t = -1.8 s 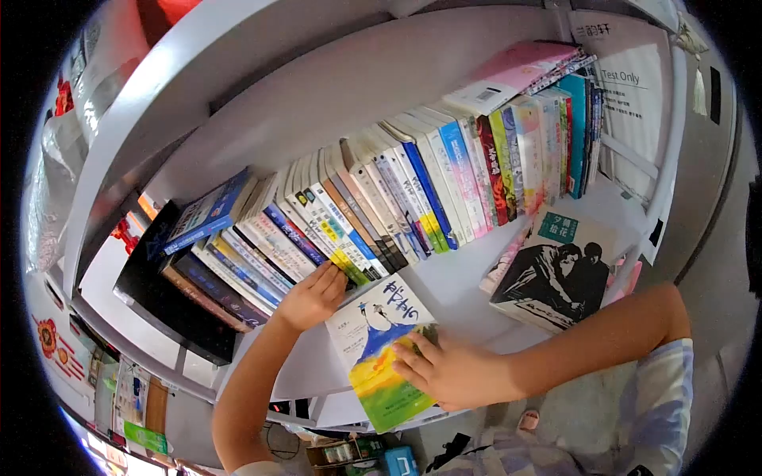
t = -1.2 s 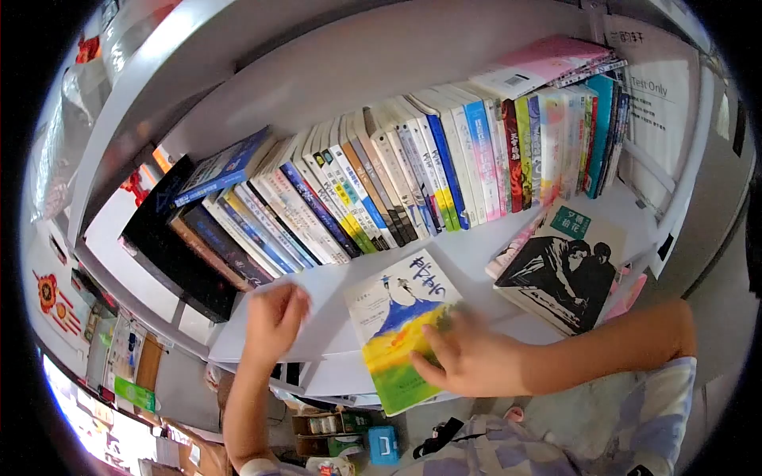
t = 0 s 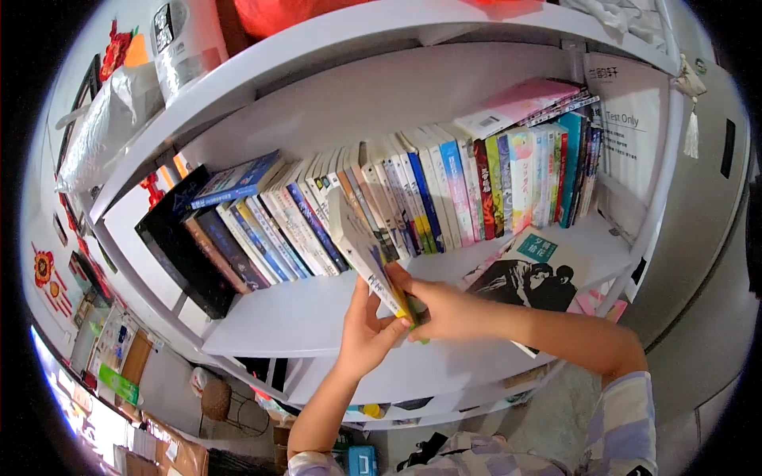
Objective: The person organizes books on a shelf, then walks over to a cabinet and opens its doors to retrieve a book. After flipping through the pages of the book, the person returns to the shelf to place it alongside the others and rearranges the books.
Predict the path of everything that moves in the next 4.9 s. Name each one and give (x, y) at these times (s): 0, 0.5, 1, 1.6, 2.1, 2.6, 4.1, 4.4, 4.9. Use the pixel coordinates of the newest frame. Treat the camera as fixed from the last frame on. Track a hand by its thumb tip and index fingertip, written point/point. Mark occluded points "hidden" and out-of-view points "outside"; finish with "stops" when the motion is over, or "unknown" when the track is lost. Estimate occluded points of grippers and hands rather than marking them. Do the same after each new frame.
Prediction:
white paperback with blue, yellow and green cover: (371, 259) (368, 263) (342, 358) (560, 253) (513, 185) (411, 229) (415, 195) (419, 203) (418, 204)
left hand: (404, 321)/(373, 261) (393, 322)/(364, 263) (345, 321)/(361, 308) (401, 202)/(415, 174) (398, 183)/(411, 161) (405, 174)/(413, 158) (417, 179)/(402, 126) (418, 185)/(405, 148) (415, 177)/(410, 142)
right hand: (408, 340)/(394, 280) (406, 339)/(394, 280) (435, 428)/(401, 388) (569, 306)/(578, 272) (509, 234)/(513, 207) (429, 276)/(412, 222) (423, 181)/(409, 128) (424, 189)/(406, 134) (432, 212)/(417, 151)

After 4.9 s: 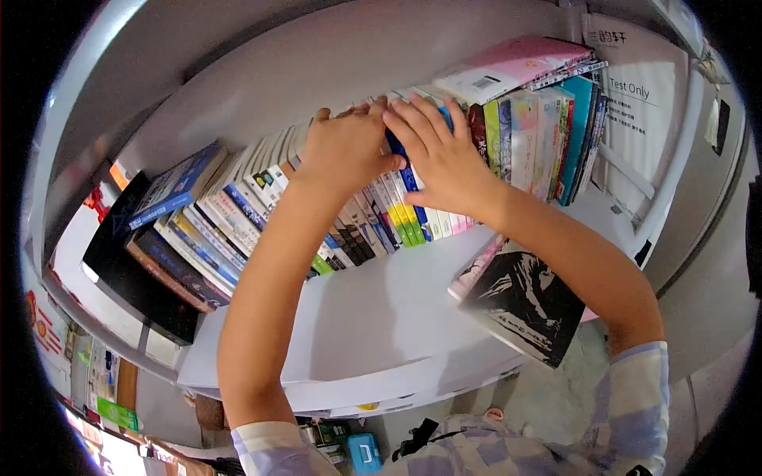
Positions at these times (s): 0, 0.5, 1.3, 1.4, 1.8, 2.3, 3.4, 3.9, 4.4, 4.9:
book with black figures and teal label: (527, 297) (527, 297) (527, 297) (527, 297) (549, 291) (568, 306) (313, 443) (281, 392) (268, 330) (285, 293)
pink floral paperback: (474, 274) (474, 274) (474, 274) (474, 274) (521, 293) (544, 317) (292, 443) (268, 420) (241, 379) (247, 365)
left hand: (389, 158)/(379, 112) (317, 297)/(316, 293) (393, 264)/(416, 242) (404, 271)/(423, 245) (517, 313)/(472, 272) (540, 333)/(509, 327) outside/(316, 465) (359, 442)/(279, 421) (313, 405)/(261, 387) (289, 425)/(245, 405)
right hand: (413, 202)/(391, 124) (421, 234)/(402, 165) unknown

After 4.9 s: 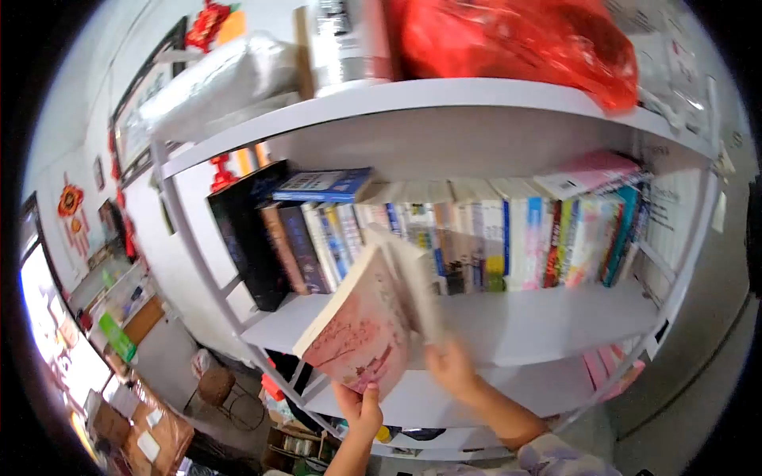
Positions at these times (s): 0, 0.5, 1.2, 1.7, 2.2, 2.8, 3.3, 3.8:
book with black figures and teal label: (412, 286) (299, 177) (293, 183) (295, 190) stops
pink floral paperback: (360, 327) (345, 393) (308, 408) (292, 362) (260, 212) (283, 179) (309, 177) (309, 177)
left hand: (370, 384)/(337, 359) (340, 432)/(319, 417) (314, 448)/(296, 435) (348, 421)/(319, 393) (371, 412)/(382, 394) (330, 436)/(340, 434) (271, 434)/(273, 435) unknown
right hand: (423, 351)/(432, 316) (351, 201)/(319, 174) (308, 176)/(309, 175) (324, 436)/(304, 369) (323, 239)/(277, 203) (291, 184)/(297, 177) (406, 231)/(377, 233) unknown

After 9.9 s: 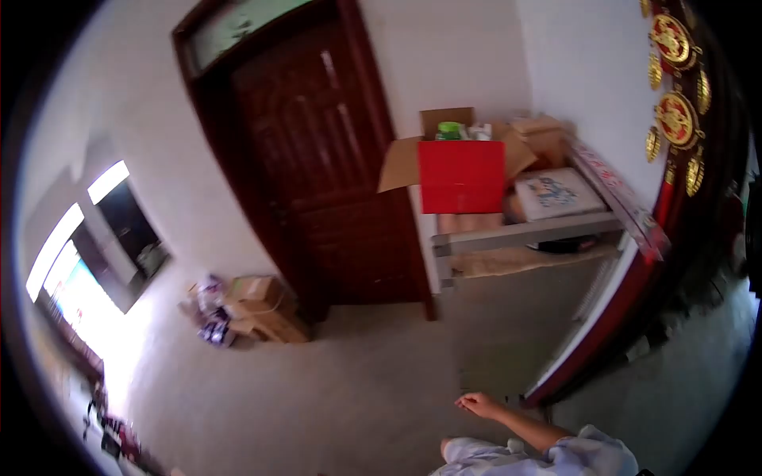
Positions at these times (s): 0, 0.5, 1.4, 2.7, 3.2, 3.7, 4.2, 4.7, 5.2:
perforated metal cabinet door: hidden hidden (437, 219) (407, 201) (409, 199) (412, 199) stops
perforated metal cabinet door: hidden hidden (428, 255) (436, 242) (441, 247) (392, 283) (411, 347) (418, 349) (418, 349)

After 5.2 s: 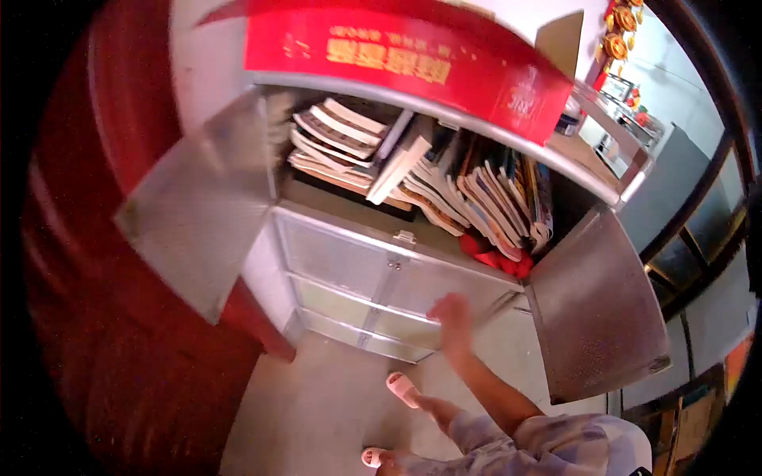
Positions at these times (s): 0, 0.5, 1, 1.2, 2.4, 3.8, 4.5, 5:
left hand: (382, 432)/(374, 433) (388, 415)/(379, 416) (397, 414)/(388, 415) (400, 415)/(390, 416) (392, 440)/(384, 441) (422, 394)/(423, 392) (497, 221)/(475, 208) (461, 222)/(448, 212)
right hand: (445, 311)/(449, 299) (506, 251)/(498, 229) (496, 248)/(480, 225) (498, 249)/(483, 219) (536, 258)/(523, 250) (542, 201)/(524, 197) (516, 242)/(500, 236) (499, 233)/(491, 228)

